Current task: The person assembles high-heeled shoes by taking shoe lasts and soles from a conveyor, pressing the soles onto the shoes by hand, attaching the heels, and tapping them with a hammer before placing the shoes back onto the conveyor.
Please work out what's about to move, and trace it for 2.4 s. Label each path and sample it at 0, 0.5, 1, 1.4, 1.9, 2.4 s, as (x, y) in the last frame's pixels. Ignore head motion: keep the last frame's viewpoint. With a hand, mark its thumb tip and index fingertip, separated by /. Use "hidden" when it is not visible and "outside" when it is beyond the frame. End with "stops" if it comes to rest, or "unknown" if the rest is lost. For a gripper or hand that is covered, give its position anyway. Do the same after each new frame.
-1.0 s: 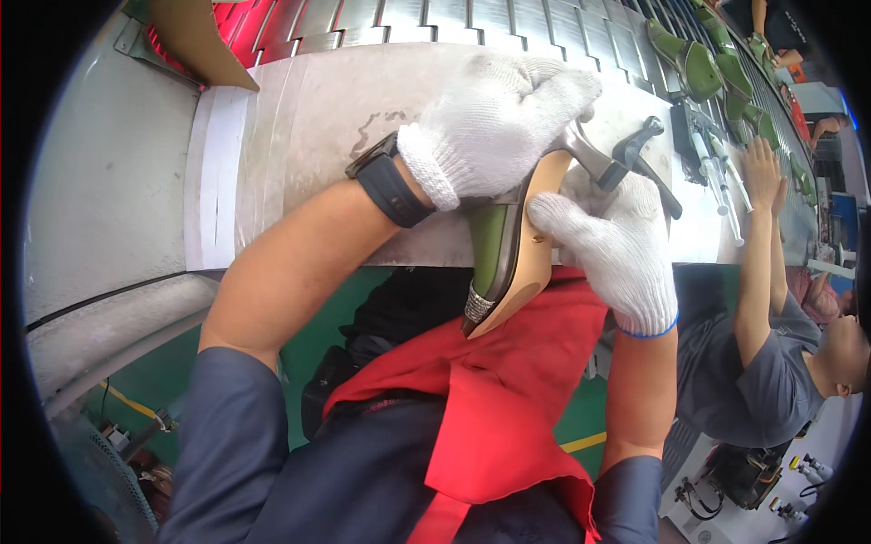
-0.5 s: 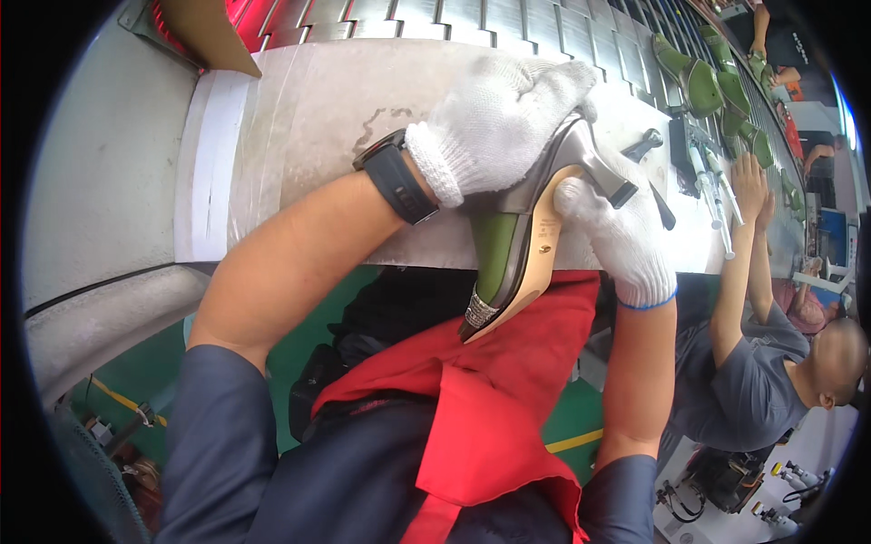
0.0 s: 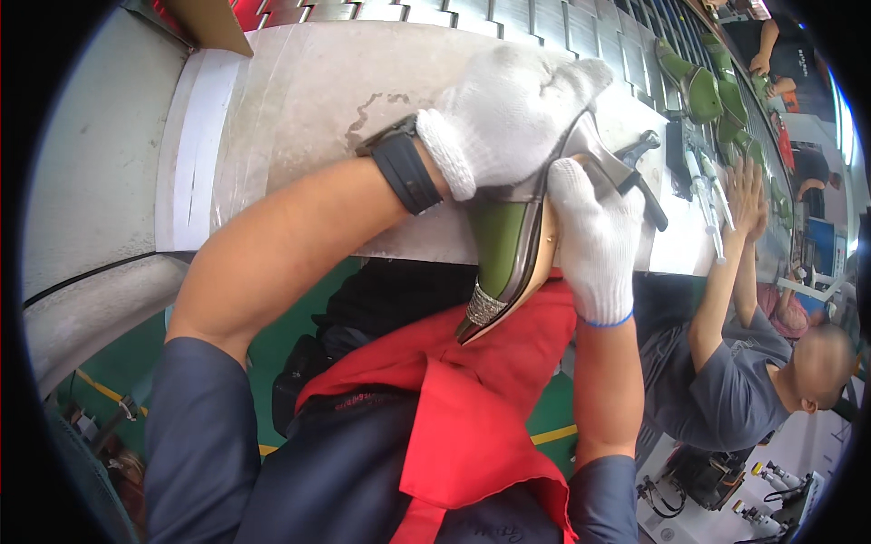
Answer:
green high-heeled shoe with silver heel: (524, 218) (529, 216) (513, 205) (495, 230) stops
left hand: (591, 81)/(580, 103) (598, 134)/(589, 119) (529, 163)/(534, 78) (461, 298)/(469, 204) (466, 300)/(483, 220) (483, 285)/(493, 218)
right hand: (546, 166)/(551, 160) (549, 190)/(549, 141) (528, 252)/(537, 177) (524, 256)/(559, 163) (482, 279)/(512, 171) (504, 278)/(509, 185)

